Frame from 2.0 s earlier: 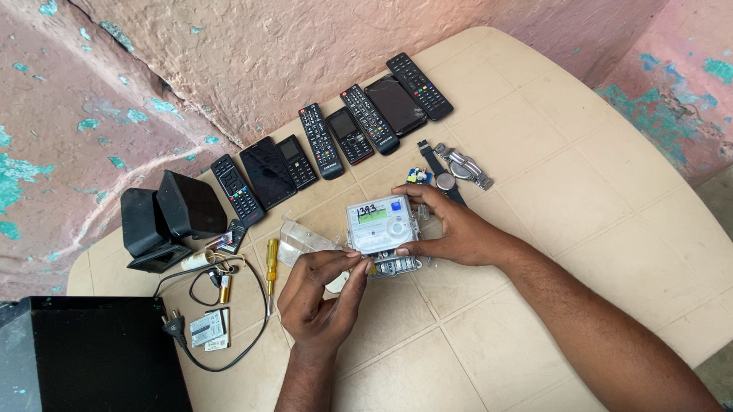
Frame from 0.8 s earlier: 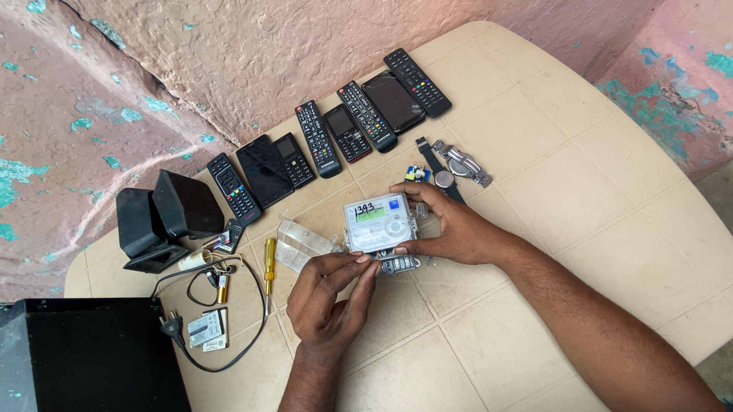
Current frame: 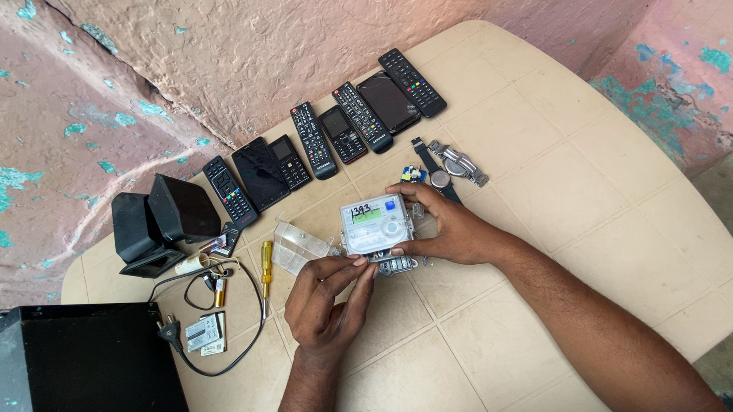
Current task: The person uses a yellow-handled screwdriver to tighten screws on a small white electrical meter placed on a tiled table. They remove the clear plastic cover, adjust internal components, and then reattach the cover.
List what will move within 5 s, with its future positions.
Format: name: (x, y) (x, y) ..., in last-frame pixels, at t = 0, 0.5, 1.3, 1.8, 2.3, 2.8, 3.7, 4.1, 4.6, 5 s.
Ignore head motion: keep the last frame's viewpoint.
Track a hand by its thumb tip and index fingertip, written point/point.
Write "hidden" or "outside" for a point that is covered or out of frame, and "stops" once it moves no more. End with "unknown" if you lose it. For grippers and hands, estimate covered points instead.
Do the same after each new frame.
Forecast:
yellow-handled screwdriver: hidden (369, 269) hidden hidden hidden (349, 272) hidden hidden hidden (222, 279)
left hand: (375, 268)/(360, 265) (366, 264)/(355, 253) (352, 263)/(341, 257) (358, 267)/(346, 264) (359, 266)/(348, 266) (361, 270)/(343, 263) (358, 266)/(340, 263) (361, 266)/(340, 264) (366, 278)/(355, 272) (231, 259)/(212, 248)

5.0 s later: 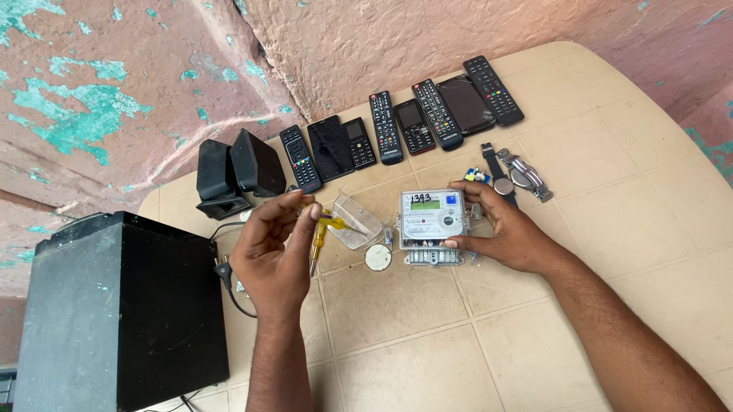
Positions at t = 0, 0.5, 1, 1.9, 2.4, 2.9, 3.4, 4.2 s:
white electrical meter: (433, 221) (432, 219) (435, 220) (439, 205) stops
clear plastic cover: (356, 221) (356, 221) (354, 220) (360, 229) (410, 259) (415, 253) stops
yellow-handled screwdriver: (328, 221) (343, 274) (330, 275) stops
left hand: (314, 212)/(300, 198) (341, 232)/(333, 219) (366, 243)/(330, 204) (383, 249)/(336, 205) (427, 284)/(382, 231) (432, 280)/(385, 230) stops
right hand: (449, 246)/(453, 186) (450, 245)/(453, 183) (451, 251)/(453, 181) (437, 239)/(477, 179) stops

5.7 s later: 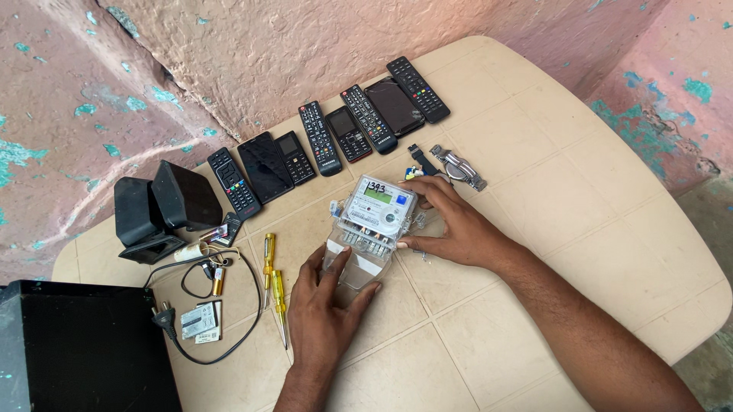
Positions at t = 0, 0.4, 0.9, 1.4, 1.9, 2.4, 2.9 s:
clear plastic cover: (355, 260) (354, 257) (346, 251) (330, 246) (336, 245) (336, 249) (318, 246)
left hand: (377, 290)/(347, 251) (380, 287)/(355, 251) (374, 276)/(361, 252) (370, 272)/(359, 259) (377, 271)/(377, 260) (377, 275)/(372, 268) (355, 272)/(350, 263)
right hand: (403, 247)/(402, 183) (402, 255)/(387, 212) (393, 252)/(397, 185) (384, 252)/(392, 190) (384, 248)/(397, 192) (387, 245)/(399, 194) (381, 251)/(399, 188)

